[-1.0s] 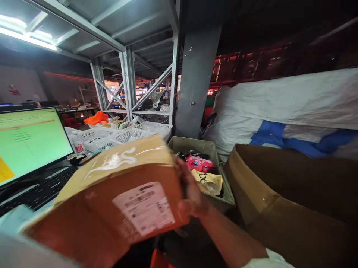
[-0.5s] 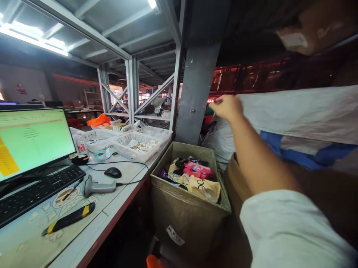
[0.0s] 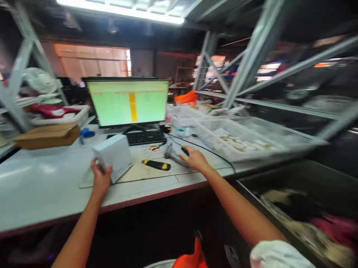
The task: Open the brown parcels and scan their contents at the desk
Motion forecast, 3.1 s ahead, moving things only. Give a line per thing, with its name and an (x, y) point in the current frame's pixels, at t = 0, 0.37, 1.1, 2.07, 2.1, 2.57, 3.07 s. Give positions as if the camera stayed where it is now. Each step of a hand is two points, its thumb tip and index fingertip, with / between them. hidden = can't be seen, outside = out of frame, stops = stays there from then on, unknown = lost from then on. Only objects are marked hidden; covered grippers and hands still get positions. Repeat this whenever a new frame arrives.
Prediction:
small white box: hidden (118, 155) (119, 156) (120, 157) (122, 157) (213, 130) hidden
right hand: (179, 154)/(181, 148) (170, 159)/(173, 153) (172, 154)/(175, 152) (131, 140)/(129, 134) (130, 145)/(127, 134) (232, 137)/(237, 134) (265, 175)/(254, 175)

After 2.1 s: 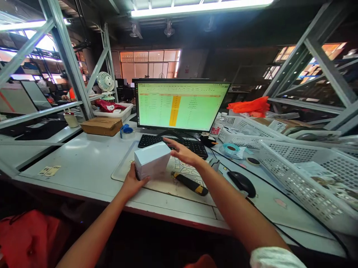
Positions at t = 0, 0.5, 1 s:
small white box: (153, 162) (319, 173) hidden
left hand: (149, 176)/(139, 163) (151, 183)/(145, 163) (151, 181)/(149, 173)
right hand: (165, 152)/(163, 139) outside outside

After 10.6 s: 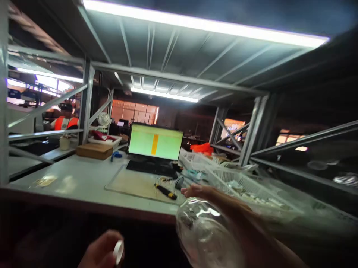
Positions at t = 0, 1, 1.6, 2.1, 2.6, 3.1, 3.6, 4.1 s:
clear plastic water bottle: (207, 234) (165, 224) (166, 232) (189, 267) (188, 211) (188, 152) (186, 157) (183, 157)
white bottle cap: (118, 252) (150, 207) (151, 204) (161, 222) (176, 193) (192, 146) (189, 151) (184, 150)
left hand: (121, 239)/(127, 237) (154, 196)/(143, 215) (153, 204)/(151, 202) (159, 231)/(162, 230) (153, 201)/(161, 198) (135, 202)/(138, 193) (137, 200)/(139, 193) (140, 193)/(141, 188)
right hand: (193, 245)/(193, 188) (167, 225)/(162, 203) (164, 245)/(159, 208) outside/(165, 264) (198, 206)/(186, 226) (184, 150)/(193, 152) (184, 154)/(193, 159) (175, 155)/(180, 153)

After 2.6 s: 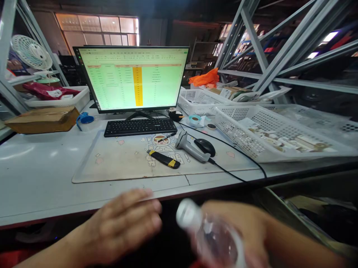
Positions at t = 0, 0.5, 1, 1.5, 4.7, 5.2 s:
clear plastic water bottle: (217, 242) (191, 90) (187, 99) (182, 99) stops
white bottle cap: (189, 214) (199, 78) (191, 88) (185, 87) stops
small taped brown parcel: hidden hidden hidden hidden outside (117, 156)
left hand: (142, 226)/(156, 222) (124, 185)/(125, 173) (126, 184)/(127, 172) (125, 178)/(127, 170) unknown
right hand: outside (185, 89)/(199, 89) (183, 94)/(195, 99) (172, 101)/(180, 95) (116, 170)/(121, 151) (185, 156)/(190, 145)

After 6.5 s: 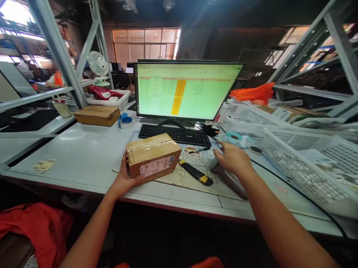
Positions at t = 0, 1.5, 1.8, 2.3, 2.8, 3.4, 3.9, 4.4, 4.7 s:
grey barcode scanner: (227, 173) hidden hidden hidden (233, 178) stops
small taped brown parcel: (153, 158) (158, 167) (157, 167) (157, 171) (156, 170) (147, 158) (133, 164) (131, 165) (130, 161)
black and yellow utility knife: (196, 173) (204, 166) (209, 169) (219, 173) (211, 180) (224, 198) (171, 162) (164, 184) (182, 185)
left hand: (144, 175)/(126, 150) (144, 185)/(139, 159) (143, 184)/(140, 161) (143, 188)/(142, 164) (142, 187)/(141, 165) (138, 173)/(122, 146) (139, 178)/(142, 149) (137, 180)/(139, 152) (132, 178)/(119, 148)
right hand: (213, 149)/(217, 144) (191, 155)/(183, 153) (192, 157)/(183, 154) (199, 161)/(189, 157) (195, 164)/(184, 159) (206, 176)/(200, 176) (166, 163)/(163, 144) (167, 185)/(161, 167) (173, 180)/(163, 165)

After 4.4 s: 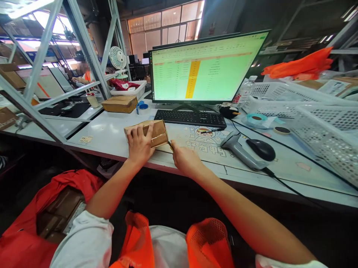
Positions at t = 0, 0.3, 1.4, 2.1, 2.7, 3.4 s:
small taped brown parcel: (148, 135) (147, 131) (162, 140) stops
black and yellow utility knife: (173, 148) (186, 143) (187, 118) (210, 128) (199, 146) (199, 146)
left hand: (152, 146)/(154, 124) (149, 145)/(139, 120) (146, 152)/(137, 132) (146, 153)/(140, 134) (167, 140)/(162, 132) (165, 136)/(161, 136)
right hand: (177, 151)/(172, 140) (181, 143)/(173, 134) (183, 125)/(178, 121) (209, 130)/(212, 133) (185, 126)/(183, 123) (160, 128)/(161, 125)

